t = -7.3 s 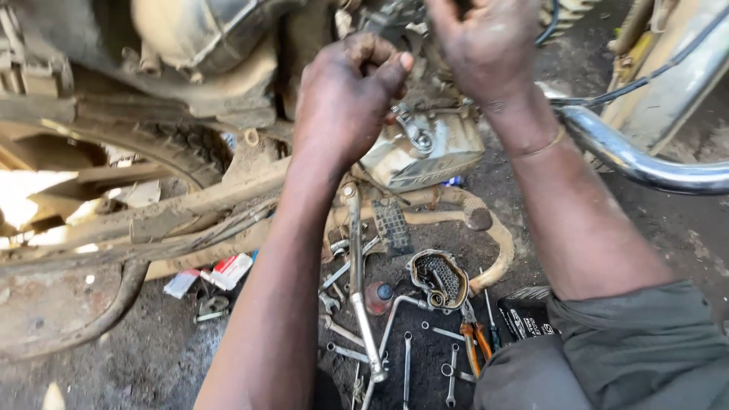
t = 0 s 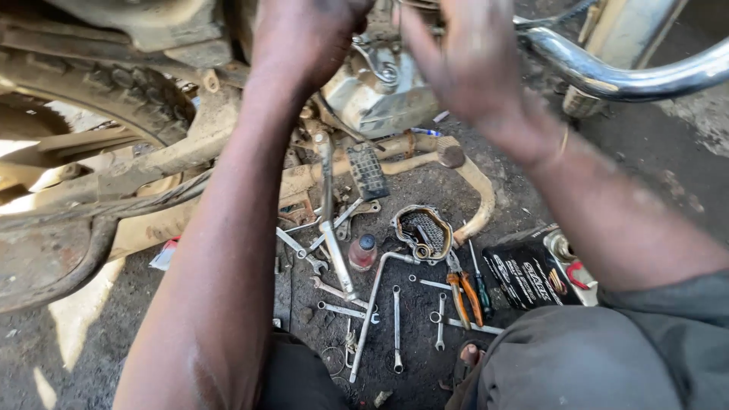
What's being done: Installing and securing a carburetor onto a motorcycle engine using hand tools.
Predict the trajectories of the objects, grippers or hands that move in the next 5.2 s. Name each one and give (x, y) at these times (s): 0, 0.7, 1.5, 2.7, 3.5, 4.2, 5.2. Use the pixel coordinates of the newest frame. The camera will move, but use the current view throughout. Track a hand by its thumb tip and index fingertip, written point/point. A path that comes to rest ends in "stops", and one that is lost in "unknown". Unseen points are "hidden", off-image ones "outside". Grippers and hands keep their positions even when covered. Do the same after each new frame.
small silver combination wrench: (441, 321) (441, 321) (442, 348) hidden hidden hidden hidden
left hand: (374, 1)/(365, 23) (423, 1)/(396, 28) (417, 13)/(405, 36) outside outside outside outside
right hand: (409, 34)/(412, 26) (432, 316)/(442, 320) (443, 299)/(437, 300) (461, 226)/(447, 226) outside outside outside

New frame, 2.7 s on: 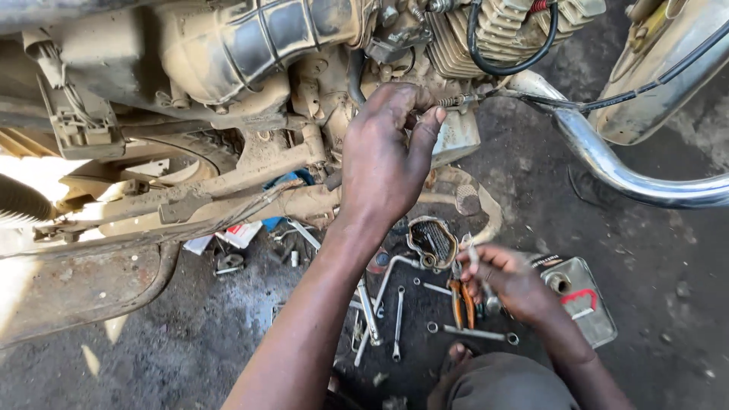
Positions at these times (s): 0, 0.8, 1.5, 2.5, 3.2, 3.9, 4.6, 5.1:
left hand: (441, 110)/(433, 108) (472, 10)/(482, 33) outside/(477, 5) outside/(469, 32) outside/(482, 5) outside/(471, 2) outside/(480, 23) outside/(490, 25)
right hand: (467, 269)/(455, 263) (458, 26)/(458, 47) (449, 28)/(444, 49) outside/(421, 25) outside/(494, 30) (453, 6)/(447, 45) outside/(460, 51) (487, 21)/(479, 63)

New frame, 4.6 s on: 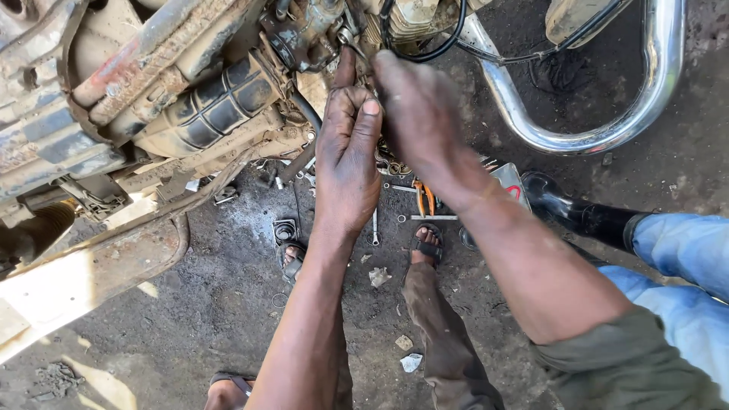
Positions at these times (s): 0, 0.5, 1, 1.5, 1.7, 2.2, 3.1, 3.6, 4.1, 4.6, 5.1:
small silver combination wrench: (408, 44) (372, 56) (370, 48) (360, 42) (358, 45) (358, 48) (371, 53) (369, 51) (358, 57) (361, 57) (360, 50)
left hand: (373, 104)/(382, 120) (381, 117)/(389, 124) (379, 106)/(389, 117) (385, 104)/(395, 116) (386, 107)/(393, 119) (387, 106)/(396, 115) (375, 106)/(388, 117) (367, 106)/(381, 113) (359, 110)/(372, 111) (346, 113)/(365, 118) (355, 104)/(373, 109)
right hand: (392, 61)/(379, 100) (400, 67)/(399, 97) (402, 80)/(412, 87) (370, 76)/(363, 74) (368, 71)/(355, 68) (364, 84)/(362, 69) (390, 75)/(388, 90) (393, 72)/(391, 85) (363, 92)/(366, 88) (377, 79)/(376, 83) (376, 74)/(377, 83)

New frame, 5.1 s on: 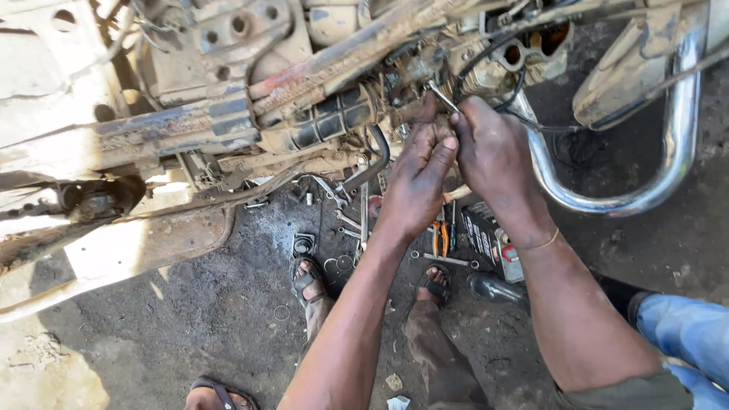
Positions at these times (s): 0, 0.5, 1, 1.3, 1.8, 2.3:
small silver combination wrench: (447, 100) (437, 93) (435, 95) (439, 97) (458, 127) (482, 181)
left hand: (447, 137)/(455, 145) (435, 134)/(447, 148) (438, 130)/(446, 141) (419, 131)/(425, 137) (431, 129)/(427, 135) (454, 191)/(449, 199)
right hand: (456, 120)/(453, 127) (442, 109)/(436, 115) (441, 106)/(431, 118) (433, 107)/(434, 123) (439, 133)/(429, 128) (457, 193)/(461, 192)

